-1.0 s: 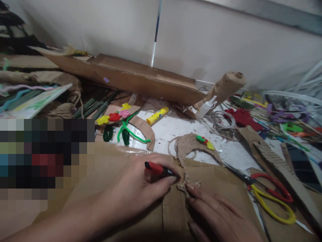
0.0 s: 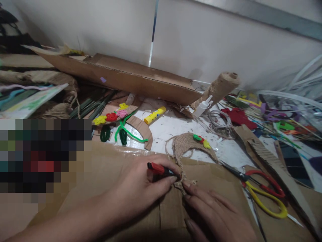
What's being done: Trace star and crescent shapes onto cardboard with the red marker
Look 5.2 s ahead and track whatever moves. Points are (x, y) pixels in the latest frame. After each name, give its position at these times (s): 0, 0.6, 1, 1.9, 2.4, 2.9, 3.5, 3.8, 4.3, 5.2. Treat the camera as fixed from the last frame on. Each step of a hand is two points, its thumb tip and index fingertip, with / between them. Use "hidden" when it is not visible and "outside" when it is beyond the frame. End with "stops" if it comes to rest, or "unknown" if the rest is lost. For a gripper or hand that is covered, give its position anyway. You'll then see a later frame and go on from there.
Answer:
red and black marker: (162, 170) (162, 169) (162, 164) (160, 164) (156, 167) (154, 170) (158, 185) (155, 191) (167, 227) (202, 236)
left hand: (173, 177)/(183, 178) (173, 180)/(182, 180) (175, 178)/(179, 180) (171, 178)/(179, 186) (167, 179)/(179, 187) (168, 181)/(176, 187) (171, 191)/(179, 196) (174, 193)/(183, 199) (181, 221)/(191, 217) (172, 178)/(182, 179)
right hand: (197, 211)/(185, 199) (199, 212)/(186, 200) (199, 215)/(186, 201) (198, 212)/(185, 200) (198, 212)/(185, 201) (198, 214)/(185, 200) (197, 213)/(185, 200) (197, 211)/(185, 199) (202, 213)/(190, 189) (202, 213)/(187, 205)

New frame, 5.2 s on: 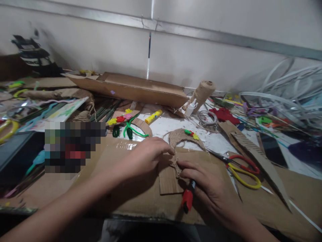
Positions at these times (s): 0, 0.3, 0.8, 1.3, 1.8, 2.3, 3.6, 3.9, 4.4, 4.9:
red and black marker: (189, 195) (196, 192) (206, 202) (208, 196) hidden hidden (236, 158) (221, 181) (207, 182) (204, 186)
small twine-wrapped star: (176, 163) (176, 163) (178, 168) (180, 168) (178, 166) (179, 168) (177, 164) stops
left hand: (167, 157)/(174, 158) (165, 156)/(170, 159) (159, 182)/(169, 174) (166, 183)/(169, 176) (165, 177)/(171, 174) (167, 177)/(172, 175) (174, 157)/(179, 158) (174, 155)/(178, 160) stops
right hand: (189, 181)/(179, 177) (189, 181)/(181, 176) (192, 181)/(181, 177) (195, 188)/(183, 182) (192, 185)/(182, 182) (192, 190)/(181, 183) (207, 170)/(196, 170) (190, 174)/(178, 169) (183, 171)/(186, 179) (180, 172)/(184, 179)

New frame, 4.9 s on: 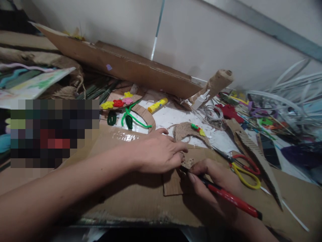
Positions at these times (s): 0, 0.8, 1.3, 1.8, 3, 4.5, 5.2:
red and black marker: (219, 191) (224, 186) (220, 186) (217, 173) (221, 173) (237, 204) (263, 183)
small twine-wrapped star: (187, 163) (187, 163) (187, 163) (187, 163) (187, 163) (187, 163) (193, 166)
left hand: (182, 154)/(183, 157) (181, 156)/(180, 159) (181, 156)/(179, 161) (180, 156)/(175, 161) (181, 158)/(178, 159) (180, 157)/(178, 161) (178, 163)/(179, 175)
right hand: (189, 172)/(193, 180) (196, 170)/(200, 181) (193, 169)/(197, 182) (189, 161)/(194, 174) (191, 164)/(198, 177) (208, 183)/(211, 197) (231, 163)/(225, 158)

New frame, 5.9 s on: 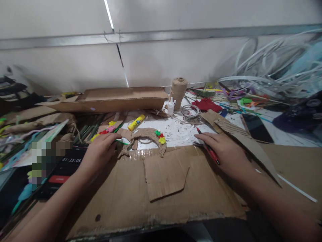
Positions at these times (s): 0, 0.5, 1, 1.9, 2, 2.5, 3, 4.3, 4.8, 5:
red and black marker: (209, 147) (196, 136) (196, 136) (196, 136) (197, 149) (222, 126) hidden (193, 151) stops
small cardboard piece: (166, 175) (166, 174) (166, 173) (153, 144) (153, 144) (157, 149) (167, 161) (162, 155) stops
left hand: (114, 144)/(122, 142) (153, 175)/(148, 163) (153, 175)/(150, 160) (146, 143)/(153, 144) (143, 142)/(151, 145) (143, 154)/(152, 139) (157, 165)/(165, 150) (157, 153)/(167, 149) stops
right hand: (207, 147)/(195, 136) (179, 178)/(171, 153) (180, 180)/(171, 154) (195, 131)/(184, 131) (200, 137)/(186, 137) (201, 126)/(202, 126) unknown

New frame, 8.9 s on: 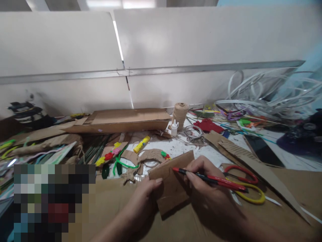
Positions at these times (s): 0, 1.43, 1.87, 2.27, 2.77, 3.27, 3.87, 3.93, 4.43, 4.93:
red and black marker: (209, 179) (213, 182) (208, 182) (209, 182) (209, 180) (220, 176) (213, 181) stops
right hand: (186, 170)/(192, 180) (190, 172)/(193, 180) (185, 177)/(190, 182) (185, 175)/(190, 180) (186, 172)/(191, 180) (195, 166)/(200, 173) (186, 171)/(191, 179) stops

